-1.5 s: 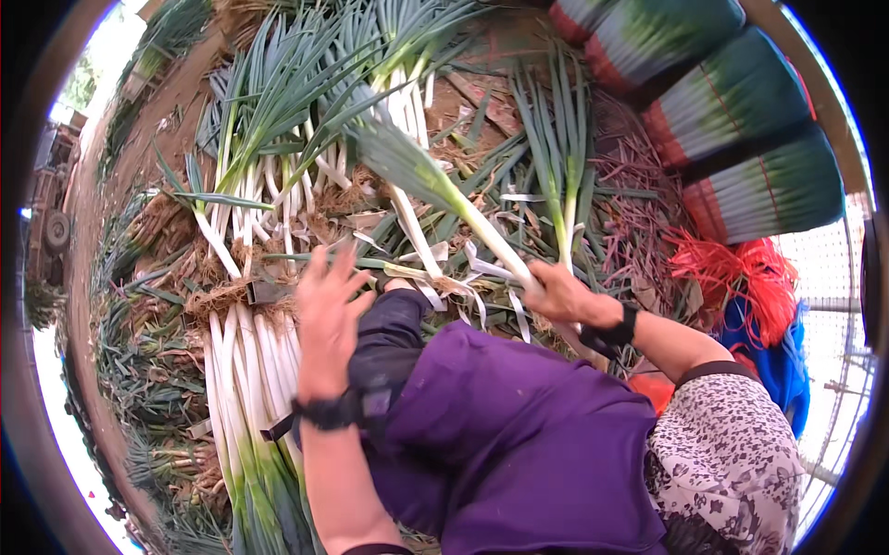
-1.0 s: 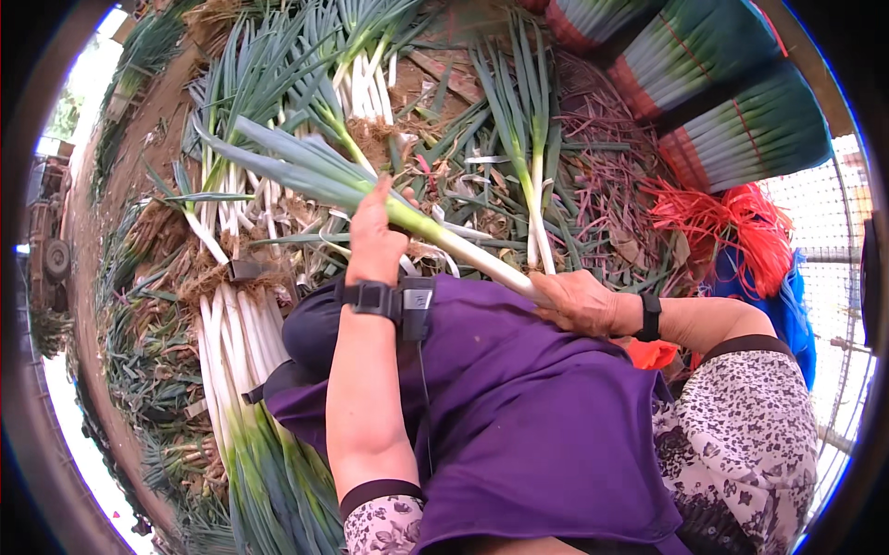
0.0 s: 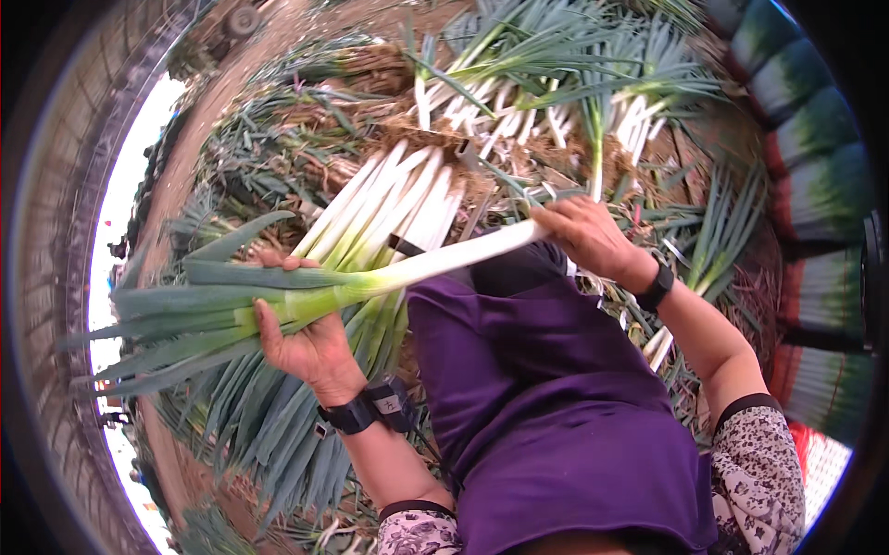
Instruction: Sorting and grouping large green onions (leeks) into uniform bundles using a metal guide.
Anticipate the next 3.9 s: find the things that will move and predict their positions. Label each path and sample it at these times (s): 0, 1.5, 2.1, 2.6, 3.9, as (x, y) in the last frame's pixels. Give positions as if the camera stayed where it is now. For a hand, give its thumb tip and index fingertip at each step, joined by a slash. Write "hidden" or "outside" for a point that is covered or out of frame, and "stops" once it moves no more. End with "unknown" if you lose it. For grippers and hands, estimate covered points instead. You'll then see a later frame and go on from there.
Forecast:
large green onion: (354, 287) (384, 283) (372, 291) (375, 269) hidden
large green onion: (597, 146) (597, 146) (597, 146) (595, 162) (643, 243)
left hand: (258, 305)/(257, 258) (378, 295)/(364, 287) (378, 280)/(335, 265) (365, 287)/(321, 265) (629, 182)/(627, 208)
right hand: (549, 232)/(532, 213) (447, 194)/(427, 174) (436, 193)/(424, 172) (577, 233)/(589, 241) (673, 382)/(689, 367)

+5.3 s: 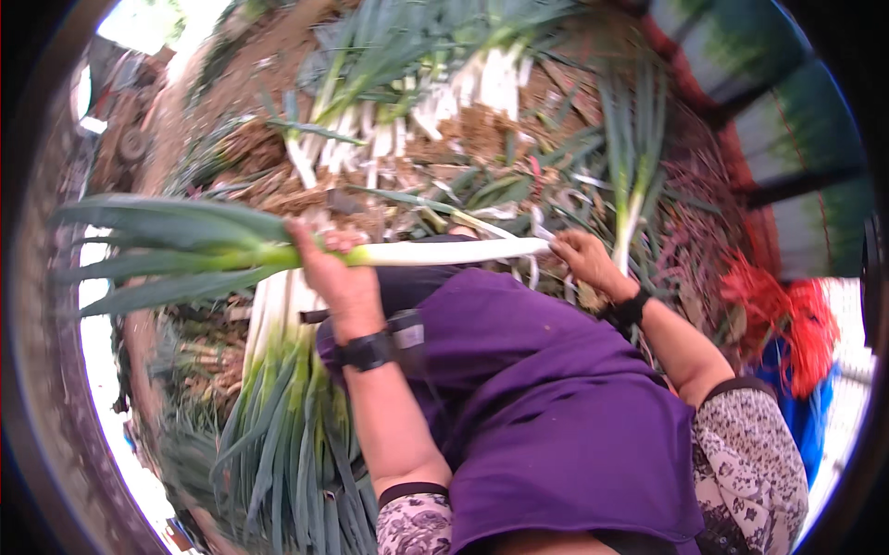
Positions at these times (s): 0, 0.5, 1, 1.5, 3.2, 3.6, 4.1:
large green onion: (354, 255) (357, 264) (261, 377) (273, 344) hidden hidden hidden
left hand: (285, 222)/(311, 227) (288, 257)/(313, 236) (228, 397)/(227, 372) (253, 374)/(259, 357) (408, 186)/(410, 185) (415, 175)/(416, 167) (408, 179)/(407, 165)
right hand: (563, 241)/(562, 246) (579, 238)/(573, 204) (391, 224)/(371, 210) (427, 227)/(411, 215) (457, 121)/(453, 116) (451, 134)/(455, 125) (461, 119)/(459, 90)

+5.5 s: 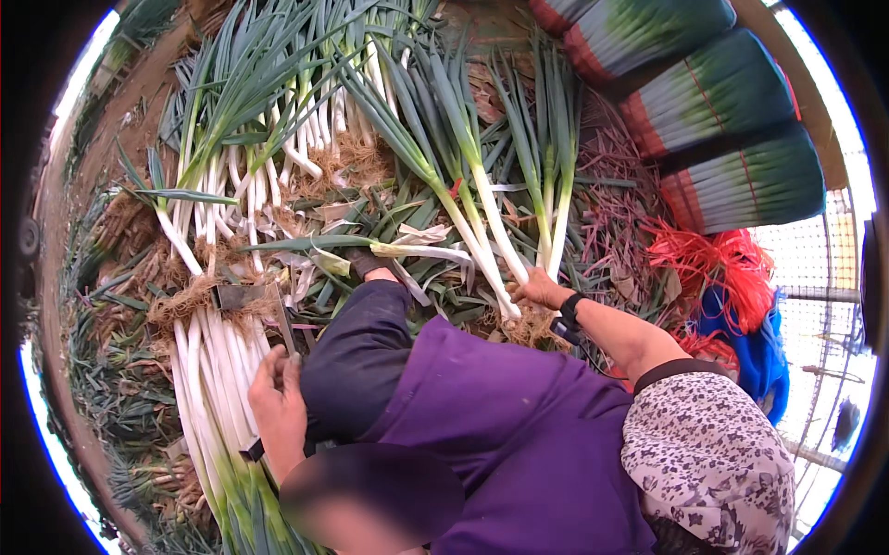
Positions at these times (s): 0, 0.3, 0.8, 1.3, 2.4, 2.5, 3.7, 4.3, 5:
pair of large green onions: (471, 169) (484, 177) (478, 189) (476, 180) (493, 165) (509, 154) (358, 268) (212, 534) (246, 476)
large green onion: (438, 187) (475, 190) (474, 182) (474, 182) (474, 182) (474, 182) hidden hidden hidden
left hand: (289, 358)/(282, 351) (295, 329)/(299, 313) (451, 283)/(443, 286) (451, 277)/(441, 278) (462, 262)/(441, 259) (471, 241)/(443, 233) (393, 176)/(366, 180) (200, 547)/(186, 541) (271, 527)/(242, 535)
right hand: (511, 299)/(508, 280) (510, 291)/(516, 287) (501, 293)/(507, 285) (509, 287)/(505, 292) (525, 283)/(524, 284) (556, 285)/(553, 285) (627, 307)/(630, 282) (199, 347)/(169, 354) (227, 341)/(196, 352)

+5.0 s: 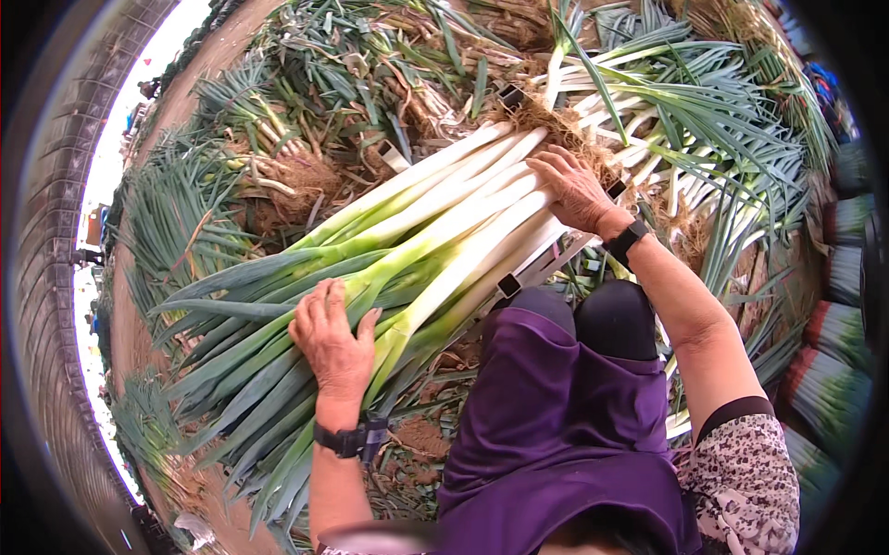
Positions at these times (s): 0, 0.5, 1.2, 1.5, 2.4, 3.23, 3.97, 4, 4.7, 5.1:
pair of large green onions: (403, 257) (392, 247) (389, 220) (367, 228) stops
left hand: (368, 316)/(336, 283) (334, 296)/(318, 277) (363, 231)/(351, 215) (349, 233)/(330, 210) (387, 270)/(372, 278) (415, 295)/(363, 227) (331, 252)/(310, 219) (343, 260)/(326, 226) (342, 235)/(322, 206) (394, 308)/(368, 277)
right hand: (554, 198)/(530, 163) (544, 183)/(537, 154) (501, 146)/(503, 142) (528, 183)/(531, 170) (535, 183)/(534, 160) (486, 179)/(486, 150) (493, 179)/(490, 144) (485, 182)/(483, 146) (504, 206)/(496, 166) (515, 201)/(495, 155)

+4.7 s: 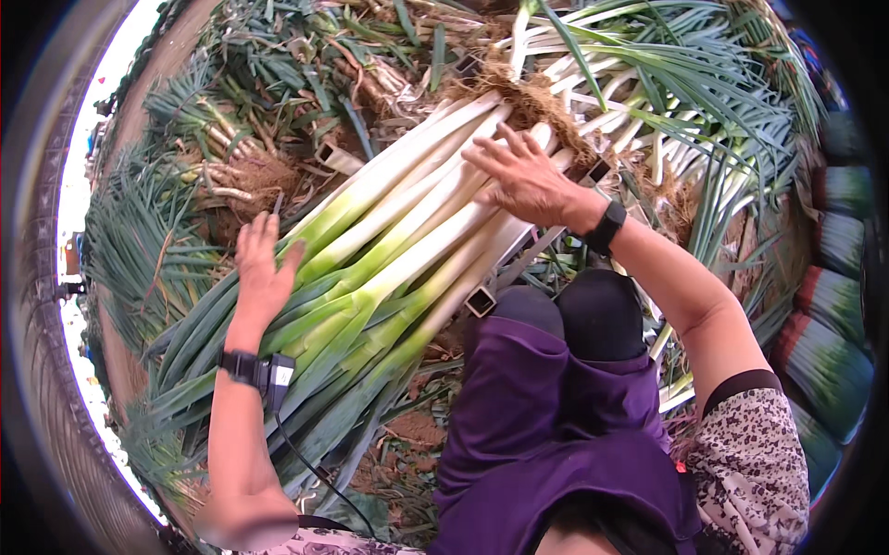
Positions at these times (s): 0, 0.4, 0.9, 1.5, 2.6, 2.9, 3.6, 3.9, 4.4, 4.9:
large green onion: hidden hidden (710, 313) (668, 317) (687, 391) (702, 381) stops
bunch of large green onions: hidden hidden hidden hidden (759, 191) (759, 191) (744, 178) (747, 193) (691, 284) (696, 297)
thick large green onion: hidden hidden hidden hidden hidden hidden (753, 180) (753, 205) (697, 285) (694, 296)
left hand: (305, 248)/(280, 219) (368, 326)/(336, 296) (344, 290)/(346, 262) (349, 284)/(348, 259) (671, 397)/(690, 382) (689, 367)/(695, 341) (686, 283)/(691, 266) (678, 295)/(687, 275) (632, 327)/(645, 311) (608, 323)/(622, 302)
right hand: (479, 198)/(468, 151) (492, 188)/(466, 138) (481, 205)/(478, 144) (647, 359)/(649, 360) (673, 408)/(678, 409) (674, 325)/(673, 323) (692, 212)/(718, 229) (695, 249)/(710, 256) (628, 363)/(636, 370) (634, 319)/(647, 322)

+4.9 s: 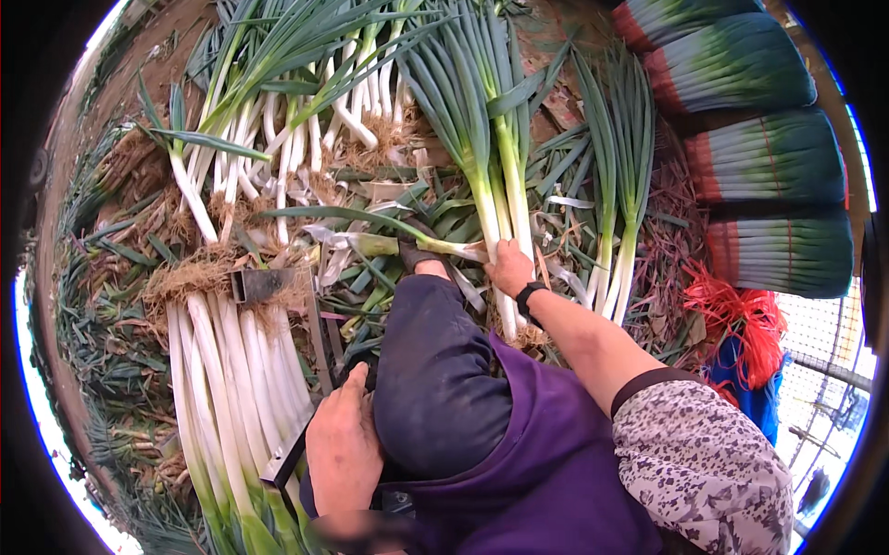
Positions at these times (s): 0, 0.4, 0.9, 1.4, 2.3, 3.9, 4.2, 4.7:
thick large green onion: (513, 180) (532, 163) (561, 276) (291, 369) outside (215, 503) (212, 496) (214, 481)
left hand: (365, 403)/(359, 369) (351, 394)/(335, 363) (534, 284)/(494, 218) (191, 435)/(215, 406) outside (229, 517)/(217, 515) (225, 514)/(218, 513) (225, 506)/(217, 501)
right hand: (486, 264)/(500, 252) (561, 240)/(559, 233) (626, 391)/(620, 367) (633, 305)/(640, 283) (369, 493)/(318, 504) (186, 371)/(174, 374) (205, 404)/(182, 392) (208, 402)/(187, 394)

